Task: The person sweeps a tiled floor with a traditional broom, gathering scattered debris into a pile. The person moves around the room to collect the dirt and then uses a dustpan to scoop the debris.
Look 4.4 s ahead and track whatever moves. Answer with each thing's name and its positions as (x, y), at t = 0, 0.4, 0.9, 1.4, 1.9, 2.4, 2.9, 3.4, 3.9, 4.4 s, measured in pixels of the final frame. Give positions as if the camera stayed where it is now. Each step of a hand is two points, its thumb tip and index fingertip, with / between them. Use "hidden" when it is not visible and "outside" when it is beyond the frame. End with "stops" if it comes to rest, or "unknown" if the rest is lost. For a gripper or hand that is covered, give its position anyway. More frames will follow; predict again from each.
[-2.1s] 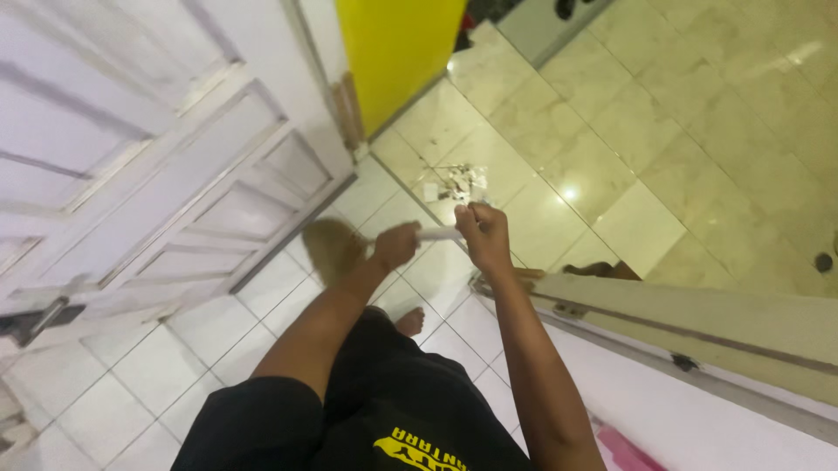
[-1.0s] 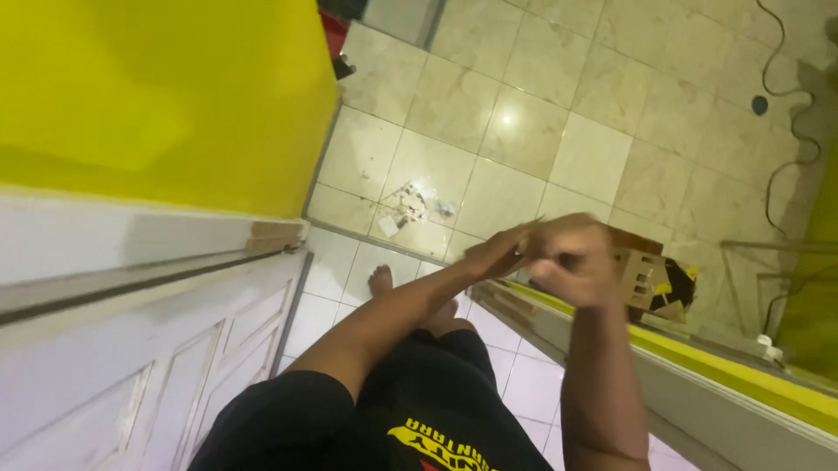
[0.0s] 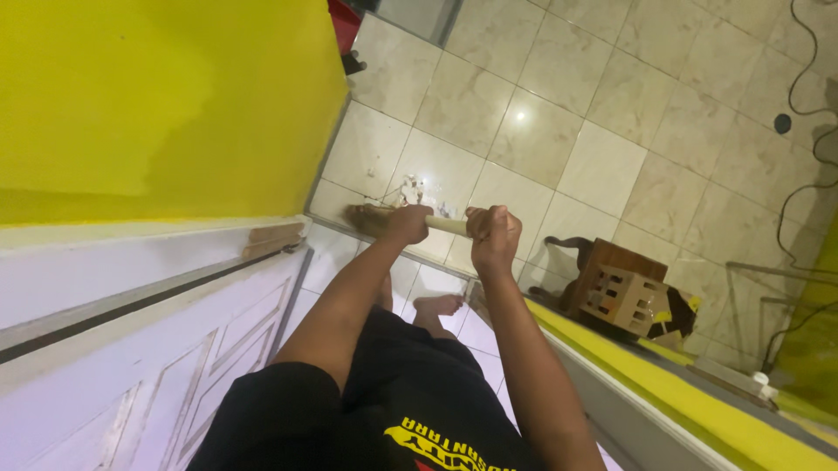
straw broom with white handle: (411, 220) (387, 203) (390, 165) (400, 199) (385, 196) (378, 217) (410, 198) (438, 208) (468, 192) (541, 254)
pile of paper scraps and dirt: (414, 195) (414, 195) (421, 206) (384, 171) (384, 171) (384, 171) (371, 180) (401, 163) (402, 127) (392, 119)
left hand: (423, 224)/(428, 223) (404, 205)/(409, 201) (414, 179)/(418, 171) (455, 209)/(450, 197) (417, 204)/(413, 199) (414, 216)/(410, 214) (455, 209)/(453, 200) (467, 214)/(463, 208) (499, 211)/(500, 205) (550, 264)/(548, 256)
right hand: (504, 208)/(486, 236) (483, 194)/(459, 218) (458, 197)/(450, 221) (629, 189)/(579, 220) (474, 201)/(463, 229) (486, 183)/(469, 213) (583, 193)/(580, 239) (517, 208)/(507, 237) (634, 238)/(612, 276) (617, 269)/(604, 290)

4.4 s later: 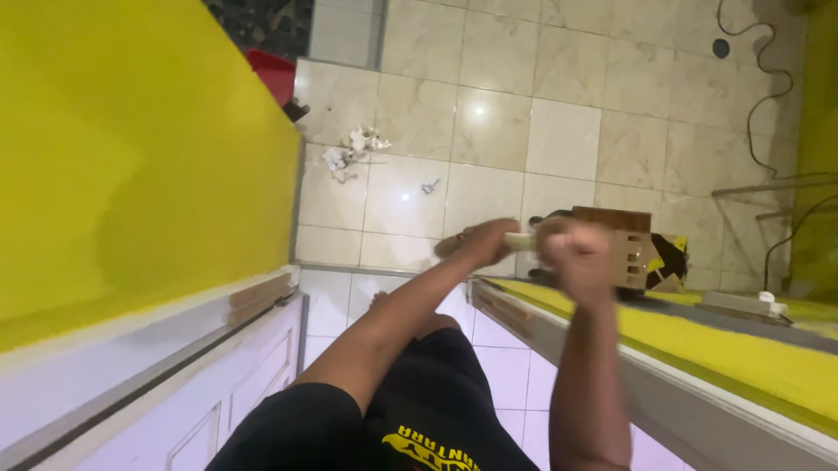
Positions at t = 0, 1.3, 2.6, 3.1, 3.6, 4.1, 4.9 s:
straw broom with white handle: (501, 241) (611, 235) (697, 119) (614, 74) (772, 65) (818, 101) outside
left hand: (521, 246)/(518, 239) (589, 268)/(597, 265) (663, 176)/(672, 173) (599, 127)/(595, 123) (740, 137)/(747, 135) (761, 154)/(769, 158) (796, 127)/(814, 123)
right hand: (555, 240)/(555, 261) (671, 204)/(658, 221) (812, 105)/(788, 120) (727, 99)/(707, 112) outside outside outside

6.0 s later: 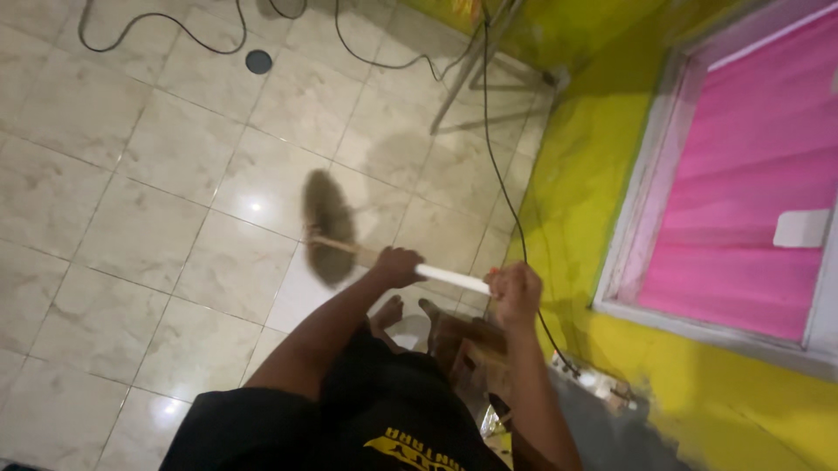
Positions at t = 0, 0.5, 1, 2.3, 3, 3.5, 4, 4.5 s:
straw broom with white handle: (382, 259) (406, 208) (420, 143) outside (179, 74) outside outside outside
left hand: (425, 281)/(418, 271) (471, 245)/(468, 234) (452, 183)/(457, 171) outside (254, 72)/(246, 75) outside (204, 8)/(201, 4) (54, 21)/(39, 13)
right hand: (516, 264)/(511, 285) (605, 229)/(616, 247) (432, 148)/(427, 152) outside outside outside outside outside

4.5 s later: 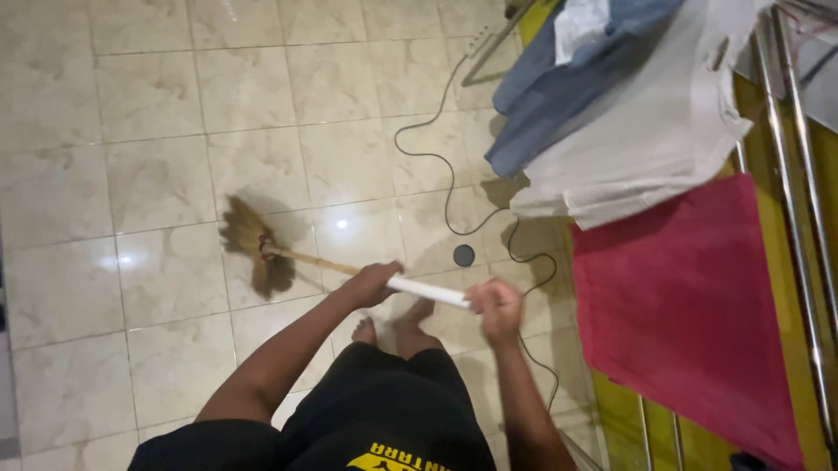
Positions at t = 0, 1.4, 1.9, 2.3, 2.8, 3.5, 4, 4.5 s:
straw broom with white handle: (354, 271) (398, 97) outside (402, 23) outside outside outside outside
left hand: (401, 290)/(400, 275) (454, 124)/(450, 116) (529, 54)/(533, 43) (432, 79)/(436, 68) outside outside outside outside
right hand: (481, 285)/(472, 298) (576, 49)/(571, 79) outside outside outside outside outside outside

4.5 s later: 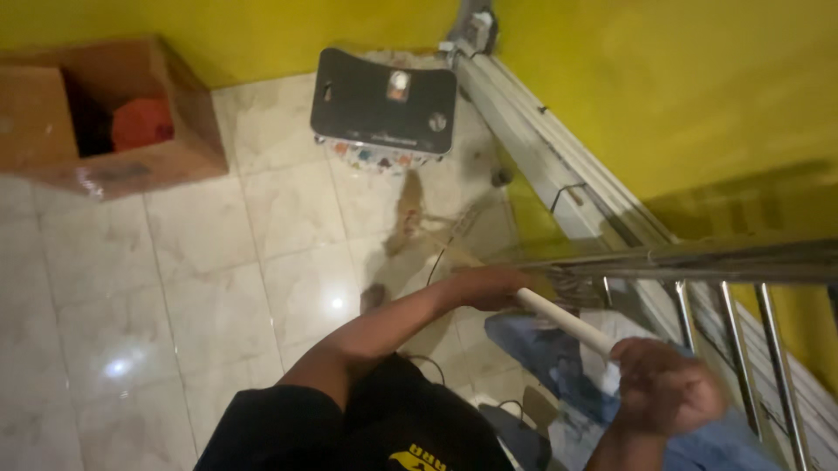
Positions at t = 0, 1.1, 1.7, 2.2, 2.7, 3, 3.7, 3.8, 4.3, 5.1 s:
straw broom with white handle: (479, 266) (495, 181) (465, 217) (476, 209) (392, 239) (338, 288) (393, 315) (363, 313) (205, 391) (159, 213)
left hand: (519, 306)/(531, 299) (506, 208)/(504, 196) (486, 262)/(480, 256) (517, 267)/(516, 257) (433, 267)/(431, 261) (387, 295)/(384, 289) (443, 304)/(436, 300) (415, 302)/(408, 299) (273, 350)/(264, 348) (264, 188)/(258, 169)
right hand: (679, 379)/(656, 384) (503, 221)/(508, 238) (559, 249)/(540, 270) (635, 292)/(601, 298) (476, 246)/(468, 263) (427, 271)/(427, 293) (496, 367)/(498, 369) (425, 350)/(434, 356) (252, 340)/(265, 355) (234, 47)/(262, 75)

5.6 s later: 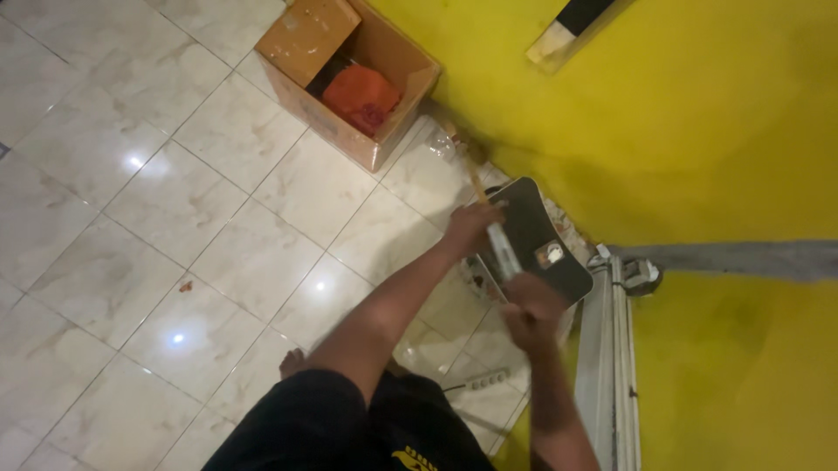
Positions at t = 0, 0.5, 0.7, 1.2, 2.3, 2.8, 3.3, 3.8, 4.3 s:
straw broom with white handle: (483, 203) (438, 252) (458, 256) (523, 204) (469, 257) (277, 332) (121, 384) (211, 290) (200, 237)
clear plastic wrapper: (441, 144) (378, 189) (324, 228) (295, 260) (295, 260) (295, 260) outside (49, 375) (49, 375)
left hand: (490, 237)/(500, 224) (475, 280)/(480, 262) (508, 289)/(508, 274) (546, 243)/(550, 228) (506, 290)/(513, 281) (329, 331)/(328, 326) (206, 359)/(192, 351) (311, 288)/(302, 276) (264, 242)/(262, 235)
right hand: (511, 299)/(512, 301) (587, 275)/(578, 298) (688, 304)/(664, 318) (606, 306)/(593, 303) (613, 369)/(594, 377) (362, 347)/(361, 369) (257, 340)/(268, 353) (325, 361)/(354, 377) (249, 217)/(260, 238)

